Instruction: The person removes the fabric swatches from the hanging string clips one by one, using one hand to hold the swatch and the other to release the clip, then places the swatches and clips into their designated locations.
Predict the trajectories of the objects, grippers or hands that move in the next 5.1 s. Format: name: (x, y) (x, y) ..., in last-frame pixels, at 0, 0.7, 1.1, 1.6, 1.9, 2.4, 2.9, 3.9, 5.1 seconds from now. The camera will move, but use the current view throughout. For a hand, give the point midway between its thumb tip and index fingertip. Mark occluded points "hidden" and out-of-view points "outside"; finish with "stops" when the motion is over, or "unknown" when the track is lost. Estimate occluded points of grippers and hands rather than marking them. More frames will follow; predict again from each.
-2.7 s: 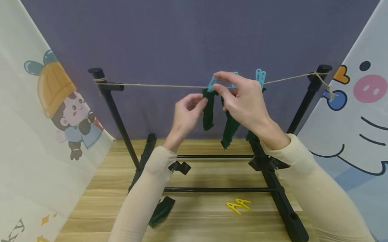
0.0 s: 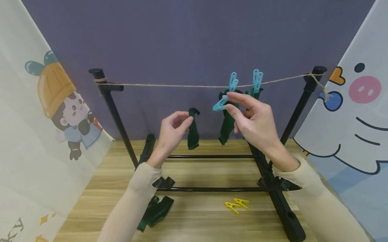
dark green fabric swatch: (193, 130) (188, 141) (185, 148) (183, 156) (182, 162) (180, 170) (176, 177) (168, 192) (164, 208)
light blue clothespin: (221, 104) (223, 119) (226, 131) (228, 142) (229, 149) (232, 163) (234, 177) (225, 201) (221, 209)
left hand: (193, 117) (188, 131) (187, 138) (185, 146) (183, 152) (178, 162) (176, 169) (172, 181) (172, 202)
right hand: (229, 101) (230, 117) (229, 131) (231, 142) (234, 148) (238, 163) (240, 179) (233, 205) (230, 214)

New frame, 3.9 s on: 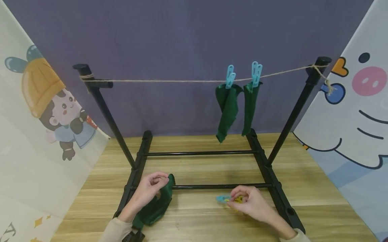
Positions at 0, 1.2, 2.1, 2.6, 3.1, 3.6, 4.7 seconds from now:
dark green fabric swatch: (165, 192) (161, 208) stops
light blue clothespin: (223, 200) (220, 207) (220, 211) stops
left hand: (170, 180) (170, 201) (168, 199) (169, 192) (172, 187) (174, 182) (185, 166)
right hand: (231, 203) (229, 212) (231, 210) (234, 201) (236, 194) (237, 187) (240, 164)

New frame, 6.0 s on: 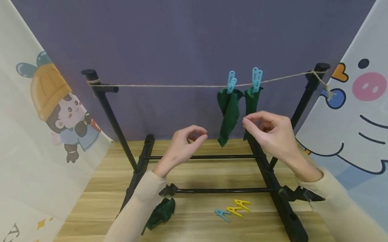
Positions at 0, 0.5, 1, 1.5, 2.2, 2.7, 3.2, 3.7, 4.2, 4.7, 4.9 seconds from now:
dark green fabric swatch: (229, 116) (229, 116) (229, 116) (229, 115) (227, 116) (226, 114) (221, 115) (215, 119) (212, 125) (207, 130) (205, 133)
light blue clothespin: (232, 81) (232, 81) (232, 81) (231, 81) (232, 84) (233, 80) (237, 74) (241, 73) (243, 83) (244, 95) (245, 100)
left hand: (208, 136) (220, 121) (226, 108) (230, 109) (228, 109) (227, 107) (223, 110) (216, 115) (213, 120) (209, 125) (207, 127)
right hand: (247, 124) (248, 102) (243, 81) (236, 74) (236, 78) (237, 74) (243, 68) (248, 67) (249, 79) (251, 94) (252, 99)

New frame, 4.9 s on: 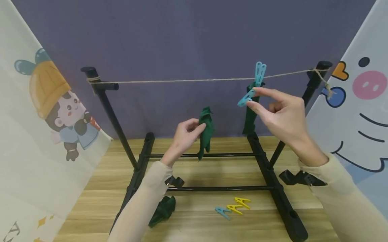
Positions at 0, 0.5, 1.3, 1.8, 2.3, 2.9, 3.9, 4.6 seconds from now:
dark green fabric swatch: (206, 132) (201, 142) (197, 151) (191, 159) (187, 166) (179, 178) (168, 205) (169, 208)
light blue clothespin: (246, 98) (245, 112) (240, 131) (243, 137) (242, 150) (238, 166) (222, 199) (217, 204)
left hand: (207, 125) (202, 135) (194, 143) (190, 150) (186, 158) (180, 170) (172, 197) (172, 203)
right hand: (254, 98) (251, 111) (245, 129) (248, 136) (246, 148) (242, 167) (227, 200) (225, 205)

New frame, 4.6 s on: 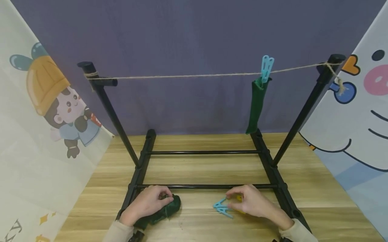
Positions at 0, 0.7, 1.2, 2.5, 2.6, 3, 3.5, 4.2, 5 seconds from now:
left hand: (174, 201) (175, 185) (183, 177) (191, 168) (191, 168) (193, 165) (199, 161) (209, 152) (240, 118)
right hand: (228, 204) (234, 189) (239, 175) (245, 162) (246, 160) (247, 154) (248, 145) (260, 118) (281, 59)

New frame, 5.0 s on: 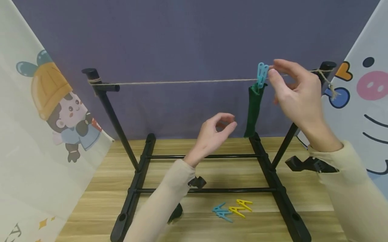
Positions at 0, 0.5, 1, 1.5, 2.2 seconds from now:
dark green fabric swatch: (254, 110) (255, 108) (256, 111) (252, 111) (240, 117)
light blue clothespin: (262, 75) (261, 75) (260, 76) (260, 74) (269, 62)
left hand: (238, 121) (260, 102) (258, 101) (255, 102) (245, 106)
right hand: (275, 66) (271, 63) (266, 65) (266, 65) (280, 51)

